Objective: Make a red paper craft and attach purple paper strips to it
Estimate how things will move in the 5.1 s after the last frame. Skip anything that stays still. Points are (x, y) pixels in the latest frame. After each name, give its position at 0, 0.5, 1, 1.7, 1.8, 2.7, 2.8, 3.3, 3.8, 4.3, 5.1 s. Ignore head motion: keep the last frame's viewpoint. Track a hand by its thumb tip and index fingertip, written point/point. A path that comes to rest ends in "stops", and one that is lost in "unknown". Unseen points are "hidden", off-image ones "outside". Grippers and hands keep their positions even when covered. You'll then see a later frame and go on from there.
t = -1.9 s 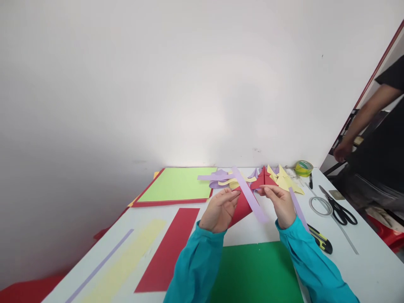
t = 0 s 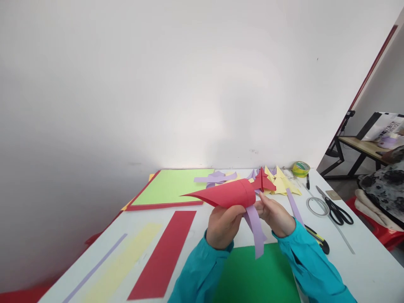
red paper cone: (229, 194) (224, 190) (230, 190) (232, 193) (232, 193) (218, 192) (218, 191) (223, 188) (228, 191) (215, 188) (230, 190)
purple paper strip: (254, 224) (233, 224) (238, 221) (238, 221) (239, 226) (241, 224) (239, 222) (234, 218) (243, 225) (229, 215) (243, 215)
left hand: (241, 207)/(247, 214) (234, 209)/(226, 207) (240, 211)/(228, 205) (241, 212)/(230, 206) (243, 212)/(232, 206) (228, 206)/(232, 212) (229, 204)/(231, 208) (234, 203)/(226, 202) (240, 206)/(235, 206) (226, 198)/(216, 202) (245, 203)/(234, 201)
right hand: (260, 191)/(248, 213) (260, 193)/(240, 217) (265, 198)/(239, 213) (248, 224)/(232, 220) (247, 223)/(232, 220) (248, 239)/(233, 245) (252, 242)/(232, 242) (259, 226)/(240, 219) (250, 226)/(237, 216) (243, 216)/(234, 223) (251, 204)/(238, 212)

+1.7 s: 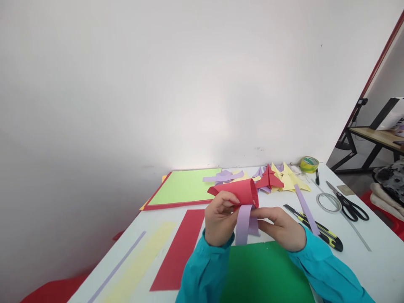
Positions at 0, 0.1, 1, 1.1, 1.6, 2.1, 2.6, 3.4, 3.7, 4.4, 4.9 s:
red paper cone: (238, 192) (238, 191) (224, 191) (224, 190) (228, 187) (234, 190) (220, 187) (236, 189) (234, 189) (233, 185) (236, 190)
purple paper strip: (244, 219) (246, 224) (248, 222) (246, 220) (241, 216) (250, 223) (236, 213) (249, 213) (252, 215) (238, 203) (254, 218)
left hand: (247, 210)/(236, 204) (249, 210)/(238, 205) (235, 204)/(238, 210) (235, 203)/(237, 207) (240, 202)/(232, 201) (247, 204)/(242, 204) (232, 197)/(223, 201) (251, 201)/(240, 199) (246, 201)/(242, 203) (243, 197)/(229, 194) (254, 202)/(243, 202)
right hand: (255, 222)/(239, 218) (254, 221)/(239, 218) (255, 237)/(241, 242) (259, 240)/(240, 240) (266, 224)/(247, 217) (257, 224)/(244, 214) (249, 214)/(242, 221) (257, 202)/(244, 210) (254, 205)/(247, 216) (262, 193)/(255, 205) (257, 198)/(245, 211)

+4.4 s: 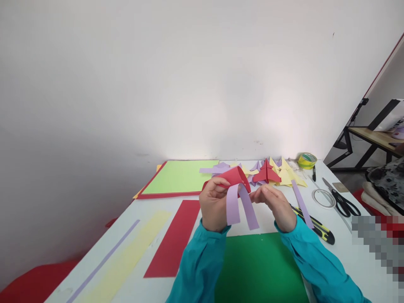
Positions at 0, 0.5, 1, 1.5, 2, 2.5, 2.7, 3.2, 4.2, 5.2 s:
red paper cone: (232, 178) (235, 182) (235, 184) (223, 180) (231, 182) (236, 182) (236, 182) (233, 183) (220, 182) (233, 203)
purple paper strip: (237, 195) (253, 211) (255, 214) (245, 202) (233, 188) (245, 194) (244, 193) (240, 196) (235, 198) (240, 190)
left hand: (243, 189)/(228, 186) (253, 196)/(242, 194) (246, 196)/(246, 198) (235, 191)/(233, 193) (237, 185)/(224, 183) (251, 193)/(238, 189) (249, 191)/(237, 189) (244, 190)/(233, 188) (234, 185)/(222, 186) (232, 178)/(232, 180)
right hand: (262, 186)/(254, 198) (257, 191)/(243, 204) (267, 182)/(245, 205) (259, 185)/(240, 213) (261, 194)/(252, 188) (248, 202)/(242, 206) (250, 197)/(245, 206) (250, 196)/(244, 211) (242, 204)/(240, 223) (278, 179)/(271, 195)

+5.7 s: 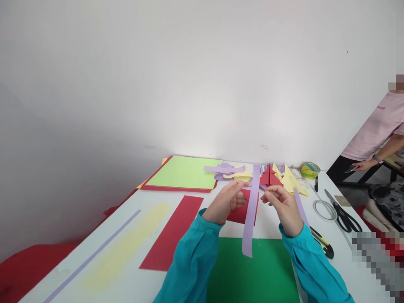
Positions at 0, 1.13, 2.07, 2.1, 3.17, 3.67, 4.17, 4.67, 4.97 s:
red paper cone: (241, 208) (241, 211) hidden hidden (248, 226) (243, 216) (241, 205) (237, 199) (237, 199)
purple paper strip: (252, 207) (257, 222) (262, 234) (261, 234) (261, 236) (253, 236) (254, 213) (249, 200) (252, 199)
left hand: (244, 181)/(247, 186) (261, 207)/(254, 191) unknown
right hand: (266, 191)/(266, 192) (260, 200)/(252, 201) (267, 213)/(262, 206) (267, 215)/(266, 204) (271, 198)/(266, 199) (271, 206)/(267, 202) (258, 204)/(259, 188) (256, 214)/(246, 203) (255, 209)/(245, 204)

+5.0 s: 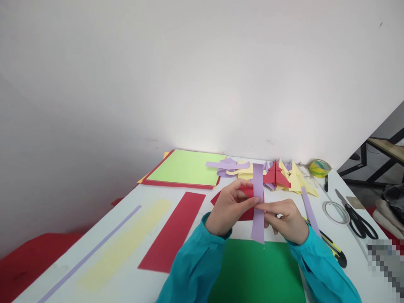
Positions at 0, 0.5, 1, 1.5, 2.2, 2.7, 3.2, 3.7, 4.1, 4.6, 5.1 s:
red paper cone: (242, 203) (231, 196) (229, 185) (227, 180) (241, 198) (243, 196) (233, 196) (232, 190) (227, 187) (232, 196) (236, 201)
purple paper strip: (259, 203) (258, 188) (248, 194) (244, 198) (253, 199) (261, 194) (253, 196) (252, 197) (245, 195) (236, 188) (252, 189)
left hand: (263, 200)/(254, 189) (259, 198)/(256, 182) (247, 188)/(237, 170) (244, 185)/(228, 166) (256, 194)/(250, 178) (264, 196)/(258, 181) (260, 199)/(256, 182) (251, 188)/(240, 171) (245, 184)/(227, 169) (235, 180)/(223, 166) (263, 195)/(260, 187)
right hand: (262, 214)/(250, 207) (260, 205)/(250, 206) (255, 206)/(251, 219) (253, 213)/(253, 228) (260, 215)/(250, 200) (259, 213)/(253, 206) (258, 206)/(256, 217) (258, 207)/(258, 223) (259, 208)/(260, 230) (289, 195)/(277, 198) (264, 207)/(258, 201)

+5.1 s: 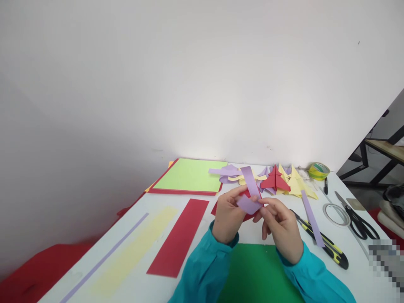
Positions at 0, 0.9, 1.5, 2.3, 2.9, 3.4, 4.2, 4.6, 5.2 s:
red paper cone: (237, 204) (232, 200) (226, 189) (216, 194) (235, 194) (242, 194) (232, 190) (230, 188) (241, 200)
purple paper strip: (252, 192) (256, 196) (245, 202) (251, 202) (239, 185) (253, 193) (252, 201) (249, 197) (256, 200)
left hand: (261, 197)/(258, 190) (259, 200)/(255, 184) (243, 192)/(233, 176) (236, 191)/(229, 177) (244, 187)/(228, 171) (263, 198)/(254, 181) (253, 193)/(238, 175) (247, 190)/(233, 173) (260, 200)/(253, 182)
right hand: (262, 208)/(257, 203) (263, 204)/(260, 219) (258, 208)/(258, 228) (264, 210)/(269, 233) (272, 199)/(267, 203) (260, 208)/(256, 203) (261, 206)/(256, 216) (275, 211)/(264, 221) (258, 213)/(253, 209)

